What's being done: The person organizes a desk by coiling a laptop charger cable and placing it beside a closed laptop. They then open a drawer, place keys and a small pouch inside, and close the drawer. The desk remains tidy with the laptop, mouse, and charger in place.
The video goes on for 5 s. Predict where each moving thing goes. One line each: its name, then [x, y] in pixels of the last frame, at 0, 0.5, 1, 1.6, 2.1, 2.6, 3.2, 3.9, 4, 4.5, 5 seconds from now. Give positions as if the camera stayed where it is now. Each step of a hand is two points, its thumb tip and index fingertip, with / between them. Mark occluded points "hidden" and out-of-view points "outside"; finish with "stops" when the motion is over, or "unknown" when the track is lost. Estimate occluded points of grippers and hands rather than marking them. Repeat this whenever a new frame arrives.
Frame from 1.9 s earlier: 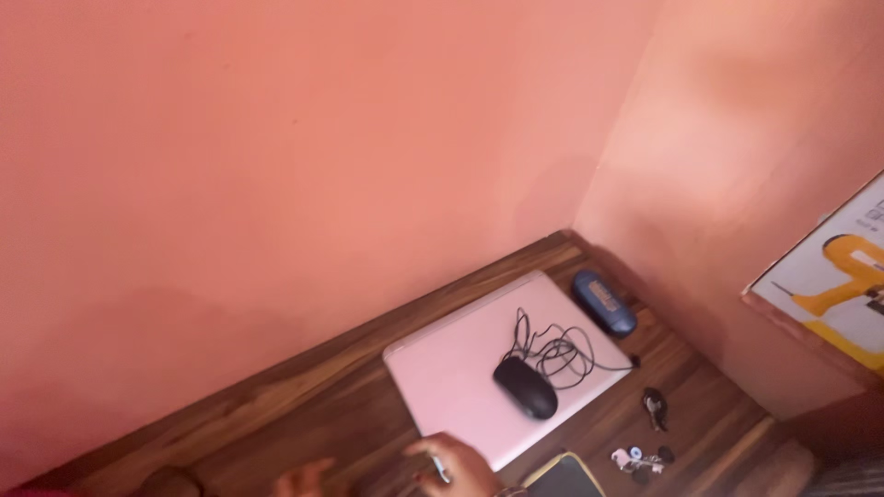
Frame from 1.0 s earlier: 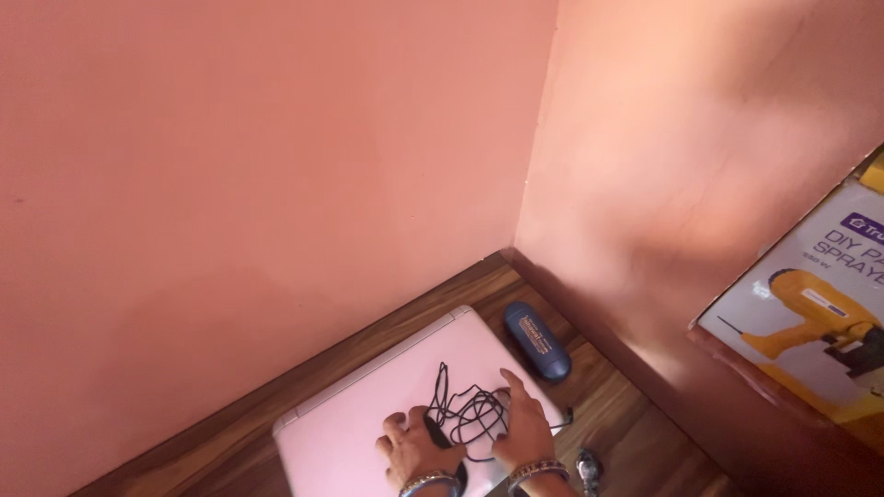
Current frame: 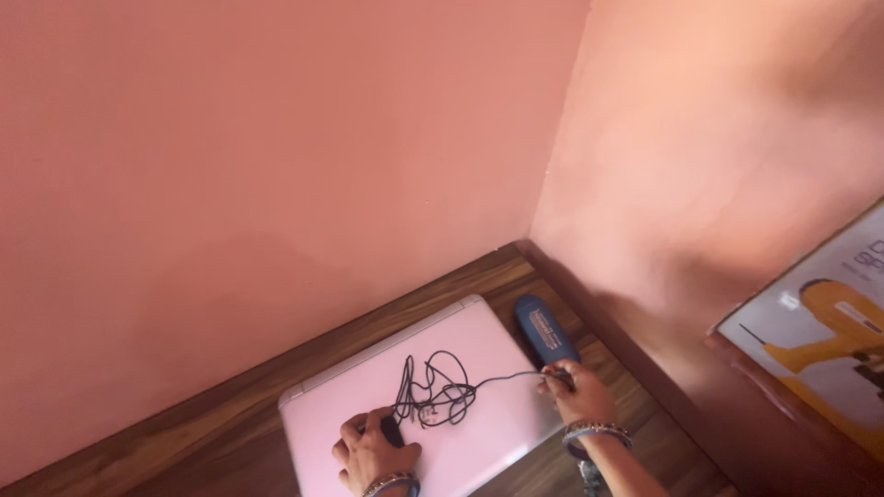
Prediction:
black wired mouse: [392, 442] [392, 453] outside outside outside outside outside outside outside hidden hidden
pink HP laptop: [421, 407] [421, 407] [425, 411] [397, 448] [362, 473] [360, 463] stops
left hand: [413, 456]/[389, 413] [388, 427]/[348, 416] [359, 434]/[295, 461] [327, 474]/[265, 495] outside outside/[281, 485] outside/[254, 491] outside/[127, 496] outside/[167, 496] outside outside
right hand: [545, 380]/[546, 376] [481, 369]/[481, 359] [494, 340]/[490, 324] [486, 359]/[480, 347] [441, 384]/[437, 370] [449, 428]/[430, 383] outside/[273, 477] [249, 440]/[238, 431] [220, 446]/[212, 436] outside outside/[180, 483]

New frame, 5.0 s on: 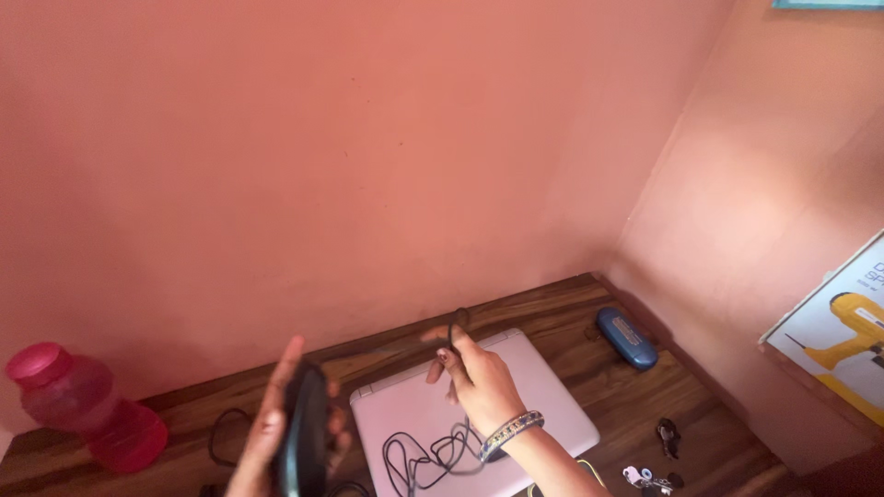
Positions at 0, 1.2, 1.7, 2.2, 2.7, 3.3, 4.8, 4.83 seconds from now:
black wired mouse: [304, 432] [329, 349] [434, 353] [629, 298] [641, 281] [604, 407] [710, 383] [710, 383]
left hand: [273, 416]/[298, 343] [266, 360]/[277, 331] [386, 378]/[371, 337] [596, 336]/[564, 289] [600, 311]/[574, 283] [588, 449]/[543, 396] [566, 392]/[553, 377] [567, 392]/[554, 377]
right hand: [444, 359]/[430, 351] [506, 379]/[507, 382] [533, 319]/[520, 336] [642, 212]/[611, 227] [666, 248]/[645, 252] [616, 415]/[605, 404] [633, 387]/[628, 376] [634, 386]/[630, 375]

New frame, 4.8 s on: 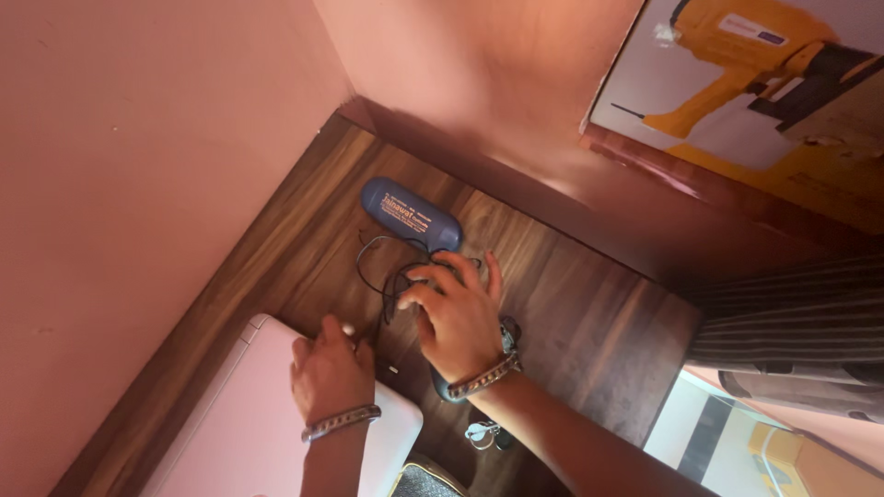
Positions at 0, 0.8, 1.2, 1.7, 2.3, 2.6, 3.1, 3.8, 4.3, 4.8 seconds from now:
left hand: [368, 344]/[342, 333] [363, 336]/[344, 320] [351, 342]/[335, 326] [361, 367]/[339, 340] [350, 377]/[331, 349] [334, 375]/[291, 337] [319, 381]/[287, 338] [313, 374]/[291, 331] stops
right hand: [425, 312]/[407, 305] [371, 344]/[367, 318] [370, 346]/[366, 332] [350, 334]/[361, 328] [366, 358]/[362, 348] [363, 364]/[359, 354] [365, 364]/[361, 354] [364, 363]/[361, 355] [364, 357]/[362, 362] [361, 361]/[354, 363]

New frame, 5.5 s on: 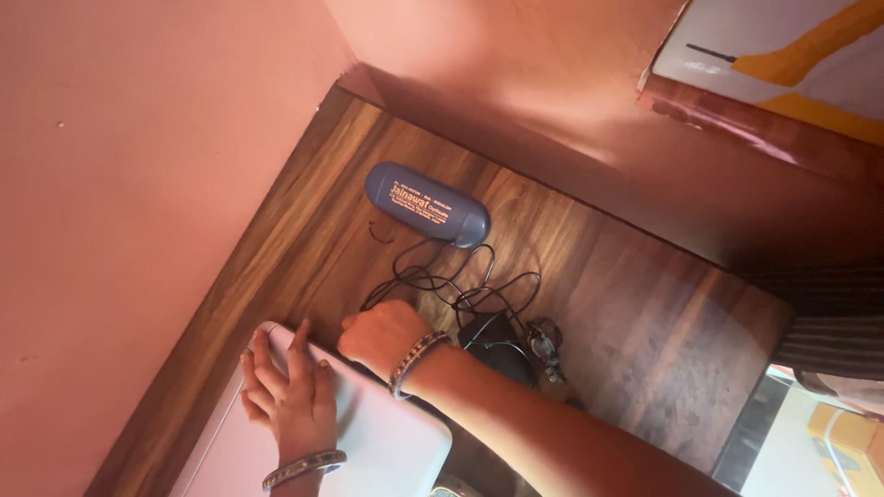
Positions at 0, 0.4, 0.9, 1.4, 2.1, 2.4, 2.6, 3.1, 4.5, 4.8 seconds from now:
small black twist tie: [378, 235] [378, 235] [378, 235] [360, 242] [342, 350] [358, 360] [368, 361] hidden hidden [329, 416]
left hand: [325, 366]/[305, 326] [326, 361]/[304, 325] [341, 327]/[315, 300] [373, 245]/[367, 240] [365, 356]/[353, 353] [375, 380]/[365, 371] [369, 386]/[361, 374] [358, 350]/[356, 336] [320, 320]/[307, 299] [298, 363]/[276, 343]
right hand: [359, 349]/[366, 353] [358, 348]/[365, 351] [387, 343]/[375, 323] [437, 316]/[429, 306] [429, 338]/[419, 328] [426, 343]/[419, 336] [424, 346]/[417, 339] [413, 313]/[408, 306] [455, 330]/[445, 311] [445, 332]/[425, 293]

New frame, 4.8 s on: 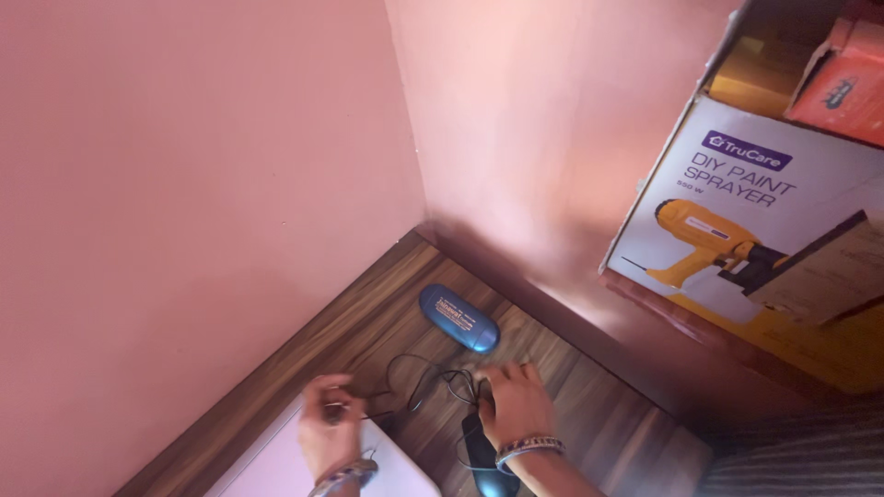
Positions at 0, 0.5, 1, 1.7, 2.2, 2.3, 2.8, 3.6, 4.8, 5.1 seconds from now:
small black twist tie: [370, 453] [370, 453] [376, 447] [390, 358] [408, 354] hidden hidden hidden hidden hidden
left hand: [357, 406]/[349, 384] [356, 419]/[354, 411] [369, 455]/[361, 454] [385, 367]/[380, 364] [398, 361]/[393, 362] [392, 361]/[388, 360] outside/[309, 488] outside outside outside
right hand: [480, 407]/[474, 375] [460, 373]/[466, 371] [487, 401]/[464, 368] [442, 405]/[427, 362] [445, 412]/[428, 359] [443, 414]/[425, 358] outside/[312, 450] outside outside outside

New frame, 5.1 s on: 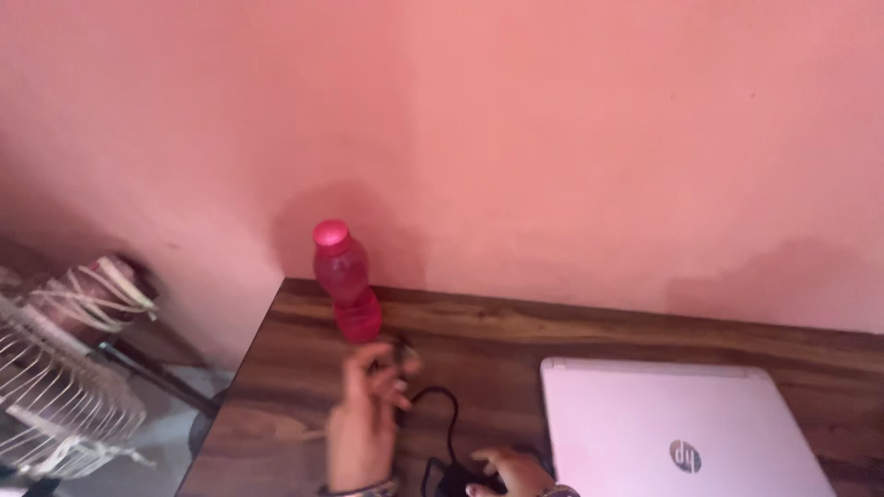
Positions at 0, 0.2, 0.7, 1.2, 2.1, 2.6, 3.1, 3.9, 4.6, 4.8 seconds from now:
black laptop charger with cable: [445, 463] [455, 426] [449, 418] [449, 424] [450, 426] [447, 430] [451, 437] [445, 430] [442, 425] [439, 420]
left hand: [382, 395]/[382, 351] [466, 418]/[468, 391] [506, 402]/[496, 386] [516, 383]/[519, 380] [527, 362]/[521, 360] [532, 364]/[525, 364] [536, 374]/[532, 369] [531, 371]/[527, 360] [517, 368]/[522, 361] [517, 360]/[521, 359]
right hand: [480, 484]/[479, 451] [509, 418]/[499, 403] [515, 404]/[514, 388] [551, 389]/[545, 354] [554, 392]/[540, 341] stops

